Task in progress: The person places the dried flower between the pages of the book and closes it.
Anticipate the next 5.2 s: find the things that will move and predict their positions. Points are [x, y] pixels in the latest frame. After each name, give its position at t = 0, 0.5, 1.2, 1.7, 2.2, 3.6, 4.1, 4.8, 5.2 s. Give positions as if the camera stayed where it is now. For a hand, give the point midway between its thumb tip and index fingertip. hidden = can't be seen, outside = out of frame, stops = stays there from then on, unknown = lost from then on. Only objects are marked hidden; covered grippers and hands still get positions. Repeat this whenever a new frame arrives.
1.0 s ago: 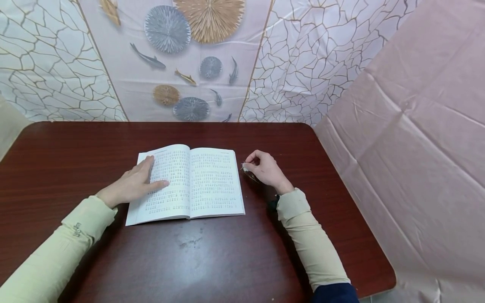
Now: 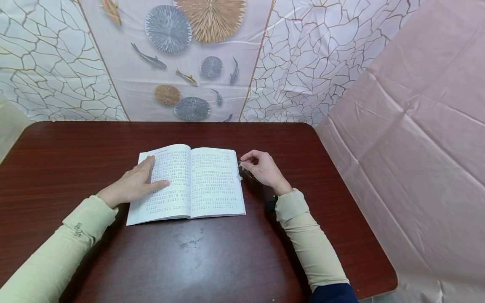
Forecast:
green pressed leaf: [240, 164] [239, 165] [234, 167] [230, 172] [227, 172] [225, 175] stops
right hand: [247, 162] [246, 163] [242, 166] [237, 170] [235, 169] [232, 178] stops

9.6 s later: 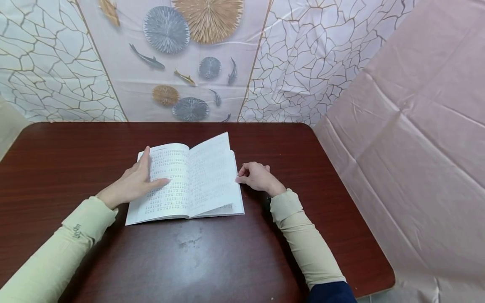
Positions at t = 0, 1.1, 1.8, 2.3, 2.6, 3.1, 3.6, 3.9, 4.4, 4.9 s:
pale blue dried flower: [237, 179] [238, 177] [230, 176] [224, 177] stops
right hand: [243, 178] [245, 177] [236, 175] [230, 175] [230, 175] [229, 174] [229, 174] [229, 175] [231, 175] [238, 171]

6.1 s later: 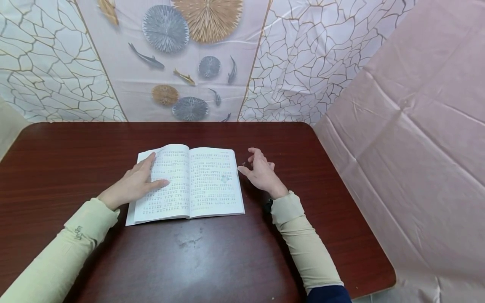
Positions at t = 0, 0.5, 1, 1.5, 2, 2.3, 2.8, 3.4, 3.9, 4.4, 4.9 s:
right hand: [248, 158] [247, 161] [246, 163] [250, 163] [250, 165] [250, 166] [252, 166] [259, 170] [259, 176] stops

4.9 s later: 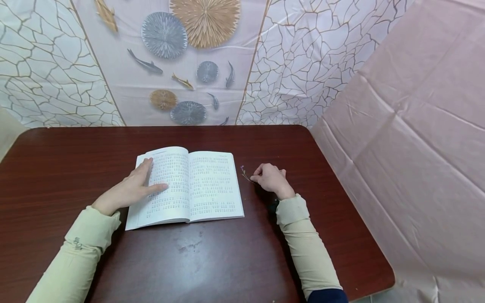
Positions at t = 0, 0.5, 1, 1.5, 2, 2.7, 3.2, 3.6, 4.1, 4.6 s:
dried flower sprig with thin stem: [246, 174] [246, 174] [246, 174] [245, 175] [246, 174] [249, 164] [240, 166] [232, 167] [222, 171] [220, 175]
right hand: [258, 177] [256, 178] [256, 181] [257, 182] [260, 181] [263, 168] [251, 167] [242, 169] [234, 174] [231, 178]

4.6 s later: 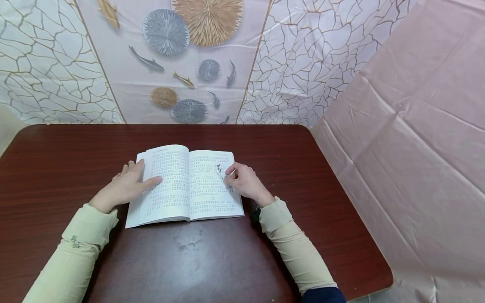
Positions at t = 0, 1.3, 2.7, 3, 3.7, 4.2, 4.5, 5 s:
open paperback book: [188, 185] [187, 185] hidden [188, 184] [188, 183] [189, 181] [191, 180] [195, 178]
right hand: [231, 177] [231, 181] [230, 177] [230, 177] [228, 176] [226, 173] [222, 170] [216, 170]

